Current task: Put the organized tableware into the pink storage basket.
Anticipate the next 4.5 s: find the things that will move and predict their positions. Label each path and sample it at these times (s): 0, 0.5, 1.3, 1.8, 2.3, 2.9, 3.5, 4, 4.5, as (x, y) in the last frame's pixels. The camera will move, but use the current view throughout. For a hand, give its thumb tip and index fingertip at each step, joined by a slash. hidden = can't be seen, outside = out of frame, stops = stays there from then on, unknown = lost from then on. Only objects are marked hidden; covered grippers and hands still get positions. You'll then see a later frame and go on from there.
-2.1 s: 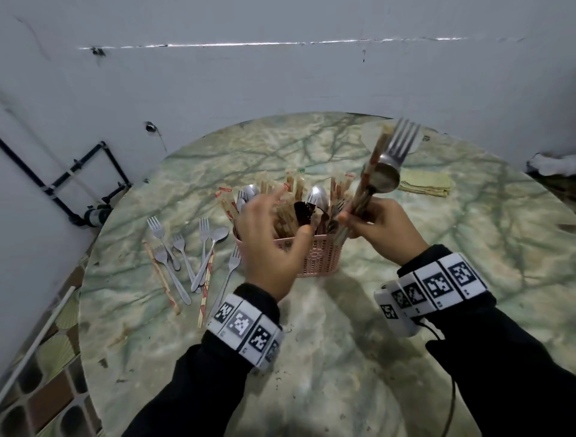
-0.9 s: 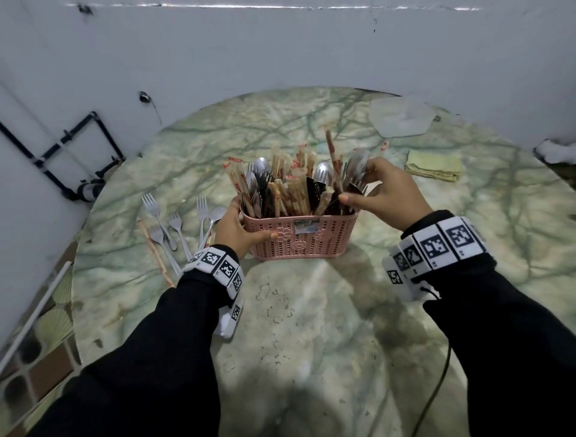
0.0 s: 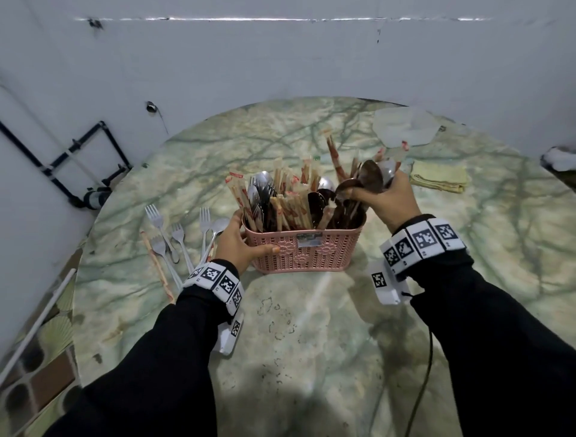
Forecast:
bunch of ladle, fork and chopsticks: (362, 185) (351, 209) (351, 209) (351, 209) (351, 209) hidden hidden hidden hidden
bunch of forks, spoon and chopsticks: (164, 252) (164, 252) (164, 252) (164, 252) (164, 252) (156, 250) (155, 246) (153, 225) (166, 231)
bunch of forks and wrapped chopsticks: (204, 239) (204, 239) (204, 239) (204, 239) (204, 239) (204, 239) (192, 244) (190, 223) (198, 231)
left hand: (276, 250)/(255, 210) (275, 250)/(254, 212) (275, 249)/(255, 213) (256, 257)/(240, 215) (129, 285)/(129, 280) (165, 258)/(159, 266) (175, 258)/(164, 263) (160, 234)/(163, 240) (171, 247)/(171, 244)
right hand: (343, 193)/(356, 182) (321, 176)/(329, 141) (371, 187)/(388, 166) (364, 177)/(398, 148) (203, 266)/(199, 271) (201, 254)/(212, 243) (183, 253)/(196, 247) (197, 236)/(192, 230) (206, 236)/(213, 232)

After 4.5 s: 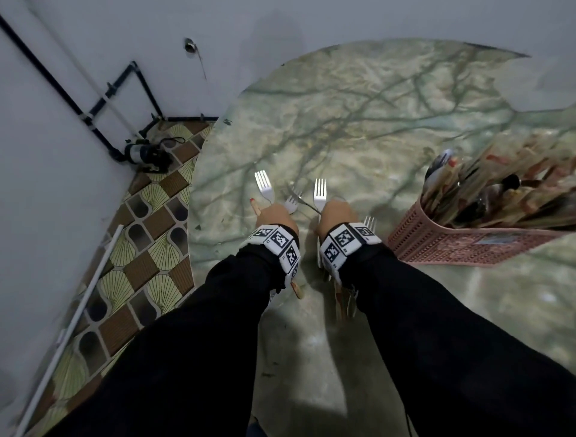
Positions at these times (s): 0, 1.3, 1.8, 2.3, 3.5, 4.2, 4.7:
bunch of forks, spoon and chopsticks: (281, 207) (261, 223) (275, 223) (305, 212) (327, 232) (327, 250) (347, 241)
bunch of forks and wrapped chopsticks: (317, 209) (338, 231) (334, 243) (364, 227) (370, 244) (367, 265) (392, 274)
left hand: (289, 227)/(284, 222) (273, 242)/(261, 246) (272, 245)/(266, 248) (298, 221)/(297, 219) (322, 255)/(311, 253) (318, 274)/(312, 269) (344, 270)/(353, 264)
right hand: (326, 216)/(329, 210) (336, 250)/(349, 250) (330, 262)/(341, 260) (357, 238)/(362, 240) (366, 272)/(375, 267) (371, 293)/(376, 288) (392, 305)/(394, 301)

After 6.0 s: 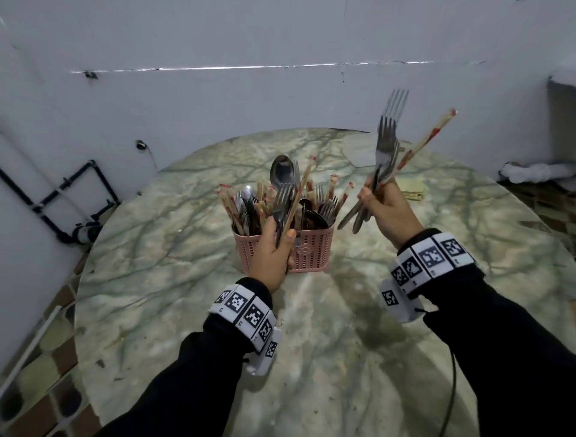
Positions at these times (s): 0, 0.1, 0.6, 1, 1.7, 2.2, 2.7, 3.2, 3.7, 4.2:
bunch of forks, spoon and chopsticks: (284, 205) (284, 206) (285, 207) (286, 209) (285, 210) (285, 212) (285, 209) (330, 220) (327, 204) (321, 172)
bunch of forks and wrapped chopsticks: (383, 171) (377, 160) (343, 181) (345, 192) (340, 189) (337, 196) (331, 203) hidden hidden hidden
metal fork: (392, 122) (382, 112) (343, 149) (355, 286) stops
left hand: (292, 227)/(297, 217) (292, 227)/(295, 220) (292, 228)/(294, 215) (294, 230)/(295, 218) (292, 232)/(295, 221) (292, 233)/(296, 226) (293, 230)/(298, 224) (328, 257)/(317, 221) (307, 253)/(273, 214) (271, 243)/(238, 212)
right hand: (360, 187)/(361, 188) (354, 178)/(356, 177) (325, 197)/(329, 198) (331, 193)/(326, 192) (336, 194)/(342, 181) (337, 183)/(343, 178) (327, 191)/(332, 192) (302, 245)/(296, 239) (295, 218)/(297, 224) (292, 179)/(299, 189)

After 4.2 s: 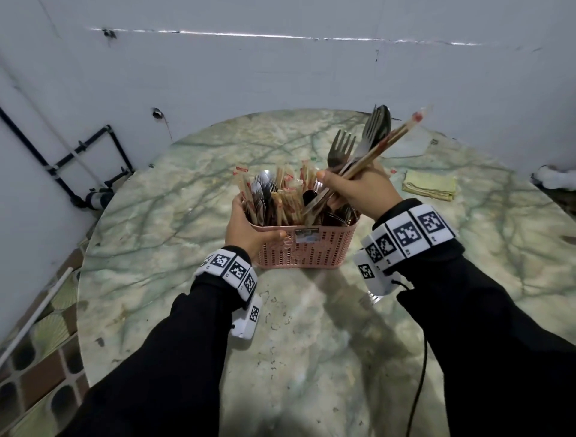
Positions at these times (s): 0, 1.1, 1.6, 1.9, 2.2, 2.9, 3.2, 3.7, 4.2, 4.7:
bunch of forks, spoon and chopsticks: (353, 164) (315, 199) (319, 205) (317, 206) (325, 206) hidden hidden hidden hidden hidden
metal fork: (375, 296) (375, 296) (375, 296) (375, 296) (375, 296) (373, 253) (400, 190) (372, 191) (364, 192) (352, 208)
right hand: (318, 169)/(324, 181) (297, 208)/(308, 180) (318, 186)/(315, 186) (312, 204)/(312, 189) (379, 229)/(372, 225) (372, 254)/(364, 251) (402, 177)/(399, 166) (365, 194)/(368, 169) (375, 172)/(370, 174) (358, 206)/(348, 185)

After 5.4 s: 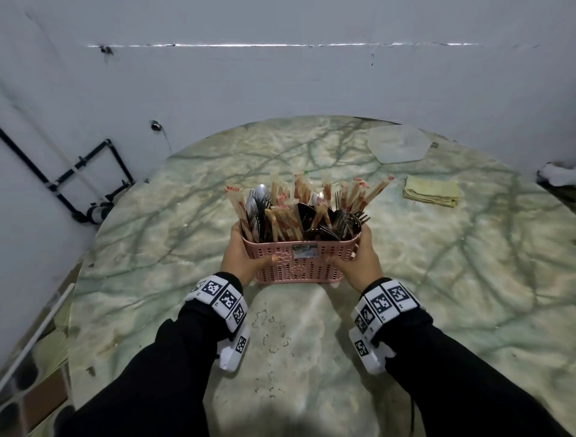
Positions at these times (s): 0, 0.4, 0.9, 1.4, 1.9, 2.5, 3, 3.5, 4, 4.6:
pink storage basket: (301, 260) (316, 227) (320, 205) stops
left hand: (275, 260)/(251, 225) (290, 224)/(273, 194) (296, 200)/(282, 175) (292, 214)/(289, 196) (310, 268)/(306, 241) (402, 334)/(384, 296) (419, 335)/(399, 302) (429, 322)/(412, 294) (431, 298)/(415, 278) (509, 272)/(478, 263)
right hand: (325, 257)/(349, 225) (340, 223)/(359, 200) (344, 201)/(361, 187) (357, 223)/(357, 210) (351, 277)/(357, 244) (439, 345)/(427, 302) (465, 343)/(445, 301) (485, 330)/(465, 290) (480, 287)/(460, 258) (566, 233)/(533, 211)

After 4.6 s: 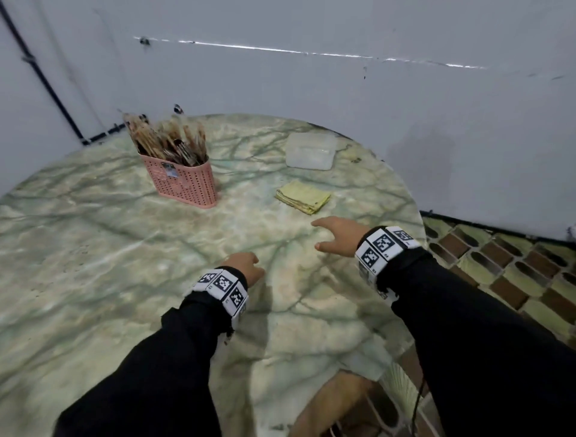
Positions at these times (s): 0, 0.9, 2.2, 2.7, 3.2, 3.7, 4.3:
folded yellow cloth: (303, 196) (303, 196) (296, 195) (317, 196) (302, 131) (307, 159) (308, 174)
clear plastic container: (311, 150) (311, 150) (311, 150) (311, 150) (311, 150) (312, 149) (306, 169)
left hand: (261, 267)/(254, 256) (304, 245)/(293, 237) (299, 206)/(286, 208) (302, 194)/(291, 197) (321, 150)/(304, 153) (328, 155)/(309, 153) (325, 177)/(305, 174)
right hand: (314, 245)/(312, 221) (345, 238)/(332, 220) (301, 220)/(286, 197) (329, 197)/(316, 202) (312, 134)/(299, 129) (319, 167)/(306, 168) (321, 182)/(310, 186)

